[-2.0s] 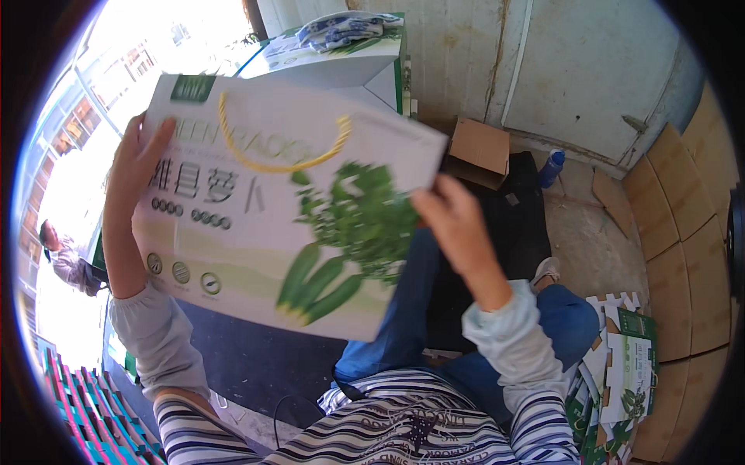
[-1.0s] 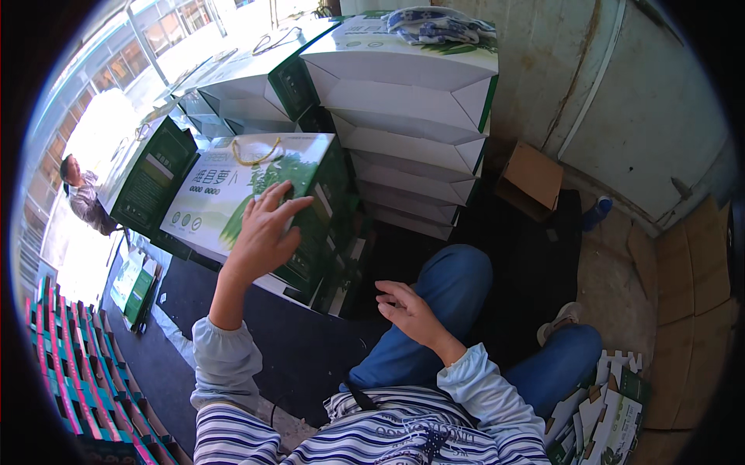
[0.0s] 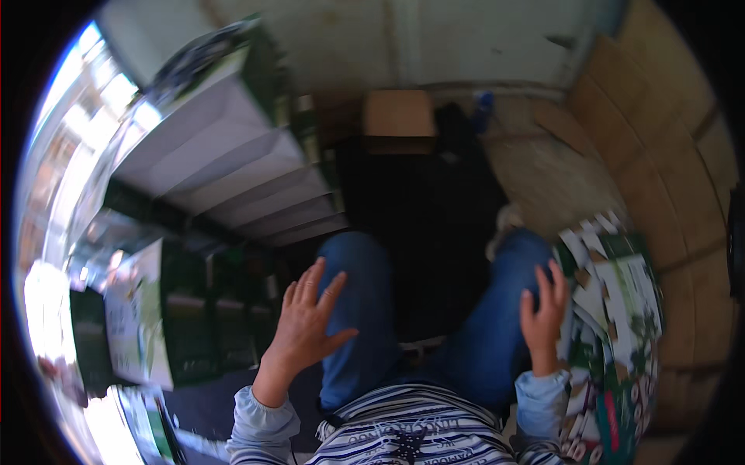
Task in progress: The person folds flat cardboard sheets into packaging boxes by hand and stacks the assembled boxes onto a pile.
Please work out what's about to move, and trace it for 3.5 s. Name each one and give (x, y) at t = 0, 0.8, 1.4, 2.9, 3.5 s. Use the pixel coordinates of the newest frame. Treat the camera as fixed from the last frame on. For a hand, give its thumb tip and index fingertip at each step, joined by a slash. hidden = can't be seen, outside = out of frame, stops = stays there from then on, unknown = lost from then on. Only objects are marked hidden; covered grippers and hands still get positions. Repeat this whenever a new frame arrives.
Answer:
green and white radish gift box: (626, 291) (626, 291) (631, 284) (462, 205) (491, 199)
left hand: (346, 327)/(343, 275) (370, 249)/(365, 228) (368, 248)/(365, 227) (409, 213)/(400, 209) (477, 235)/(464, 238)
right hand: (524, 291)/(534, 266) (593, 339)/(597, 337) (623, 341)/(620, 342) (553, 175)/(538, 177) (501, 215)/(499, 203)

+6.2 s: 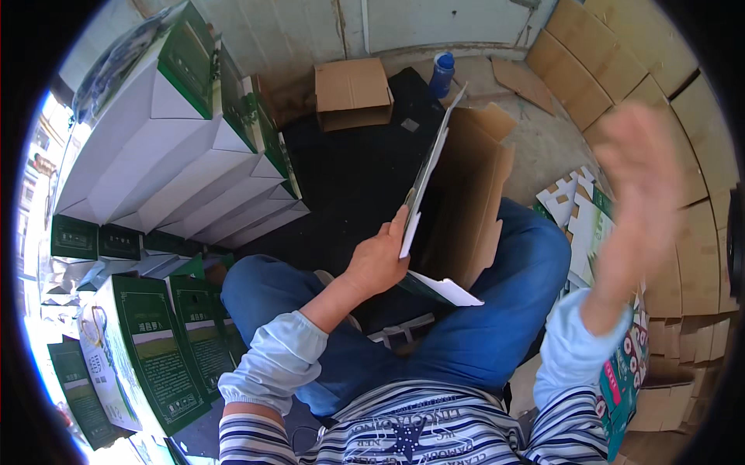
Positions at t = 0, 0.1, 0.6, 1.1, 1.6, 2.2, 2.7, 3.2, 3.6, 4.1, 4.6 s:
green and white radish gift box: (454, 203) (454, 201) (446, 193) (437, 187) (440, 192) (413, 184) (411, 182) (407, 183) (423, 181) (425, 184) (417, 182)
left hand: (405, 247)/(402, 204) (401, 241)/(395, 200) (413, 226)/(404, 182) (429, 186)/(407, 157) (394, 202)/(399, 155) (397, 218)/(399, 161) (406, 218)/(413, 165) (409, 220)/(419, 170) (409, 215)/(419, 165) (411, 220)/(406, 192) (425, 255)/(414, 218)
right hand: (626, 200)/(646, 128) (503, 192)/(535, 162) (479, 191)/(481, 178) (471, 192)/(476, 193) (481, 184)/(483, 190) (441, 155)/(448, 158) (435, 119)/(433, 105) (422, 145)/(421, 136) (457, 279)/(456, 264) (442, 258)/(438, 223) (419, 145)/(434, 118)

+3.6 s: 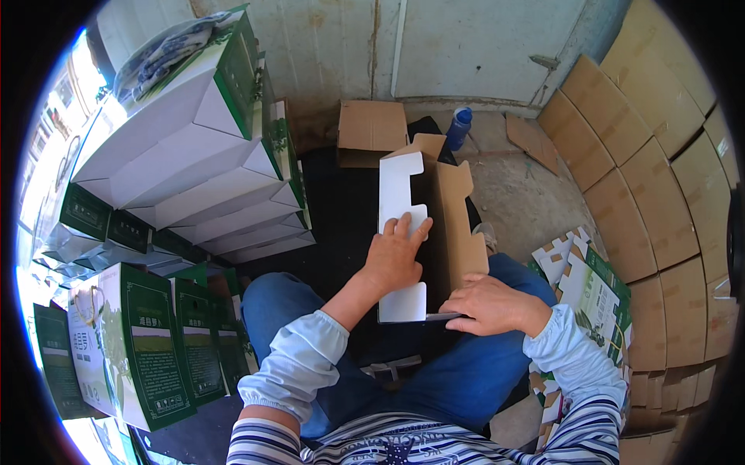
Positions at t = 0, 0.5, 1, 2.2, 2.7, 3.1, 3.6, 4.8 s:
green and white radish gift box: (428, 232) (429, 235) (421, 232) (411, 236) (396, 237) (396, 236) (398, 237) (412, 205)
left hand: (411, 261)/(426, 217) (411, 267)/(410, 240) (421, 300)/(415, 265) (396, 314)/(403, 293) (358, 271)/(349, 265) (367, 264)/(351, 234) (379, 278)/(369, 250) (304, 233)/(330, 230)
right hand: (450, 325)/(449, 311) (437, 304)/(437, 272) (428, 198)/(444, 173) (464, 206)/(478, 206) (458, 206)/(482, 238) (444, 214)/(464, 219) (435, 260)/(432, 231) (515, 217)/(499, 208)

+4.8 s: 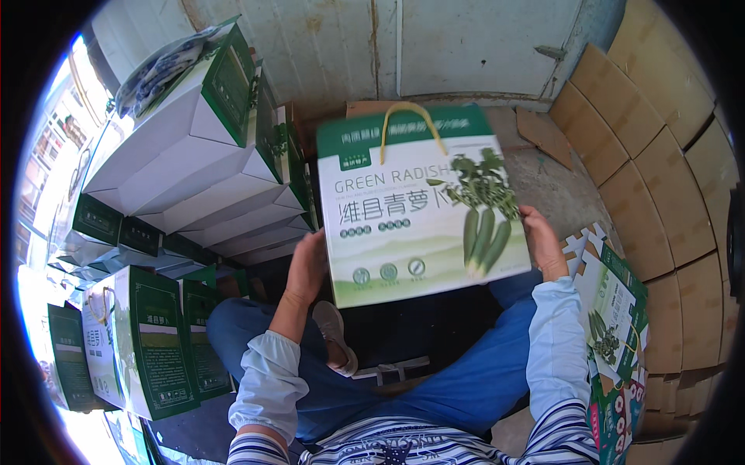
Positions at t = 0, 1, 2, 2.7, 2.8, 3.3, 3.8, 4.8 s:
green and white radish gift box: (421, 203) (413, 268) (412, 269) (415, 269) (413, 270) stops
left hand: (314, 231)/(341, 229) (332, 242)/(326, 243) (349, 270)/(340, 268) (353, 268)/(336, 262) (354, 268)/(336, 263) (346, 270)/(338, 266) (350, 277)/(344, 268) (352, 274)/(341, 268)
right hand: (527, 216)/(512, 206) (476, 222)/(489, 215) (472, 232)/(471, 222) (475, 253)/(475, 234) (476, 255)/(474, 234) (477, 251)/(471, 233) (471, 249)/(465, 242) (478, 269)/(487, 261)

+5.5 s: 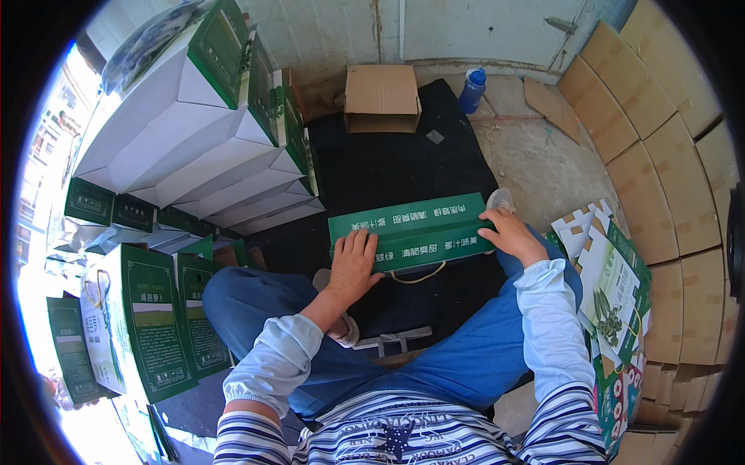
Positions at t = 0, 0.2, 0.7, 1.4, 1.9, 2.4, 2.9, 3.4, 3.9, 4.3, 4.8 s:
green and white radish gift box: (410, 235) (409, 236) (411, 235) (413, 236) (412, 240) (410, 233) (438, 134) (52, 299) (61, 312) (65, 321) (61, 324)
left hand: (380, 273)/(375, 232) (380, 274)/(375, 237) (382, 274)/(374, 232) (343, 283)/(318, 254) (351, 264)/(343, 254) (358, 251)/(345, 241) (348, 194)/(304, 132) unknown
right hand: (483, 229)/(485, 213) (483, 228)/(488, 216) (480, 228)/(488, 217) (477, 229)/(488, 222) (475, 221)/(484, 223) (469, 248)/(472, 232) (542, 182)/(534, 174) (211, 252)/(209, 164) (138, 368)/(125, 317) (225, 333)/(219, 302) (256, 314)/(246, 294)

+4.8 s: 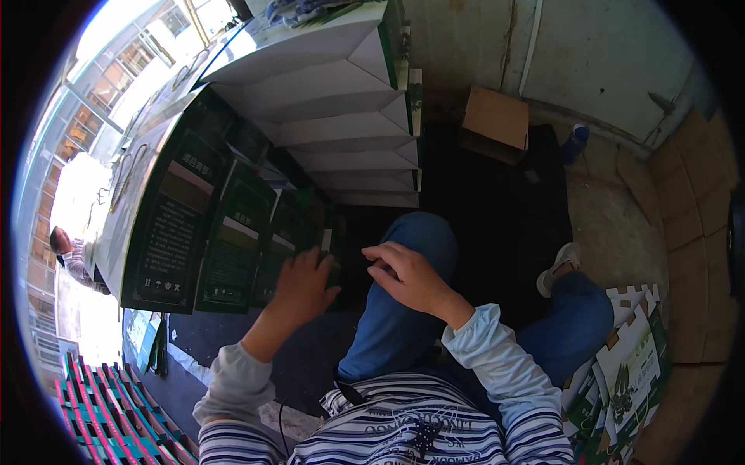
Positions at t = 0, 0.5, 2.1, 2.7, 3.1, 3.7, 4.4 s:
green and white radish gift box: (235, 238) (230, 254) (195, 269) (210, 237) stops
green and white radish gift box: (161, 203) (158, 233) (137, 250) (165, 211) stops
green and white radish gift box: (282, 242) (276, 264) (239, 277) (246, 254) stops
green and white radish gift box: (312, 236) (306, 256) (273, 276) (272, 266) stops
green and white radish gift box: (333, 238) (332, 242) (301, 267) stops
left hand: (334, 287)/(329, 255) (345, 281)/(343, 267) (298, 289)/(298, 281) (368, 300)/(369, 286) (413, 251)/(414, 234) (452, 267)/(458, 233) (446, 264)/(445, 230)
right hand: (375, 269)/(371, 250) (396, 249)/(392, 230) (445, 266)/(438, 248) (414, 271)/(416, 250) (443, 260)/(449, 240) (502, 383)/(521, 309) outside/(496, 432)

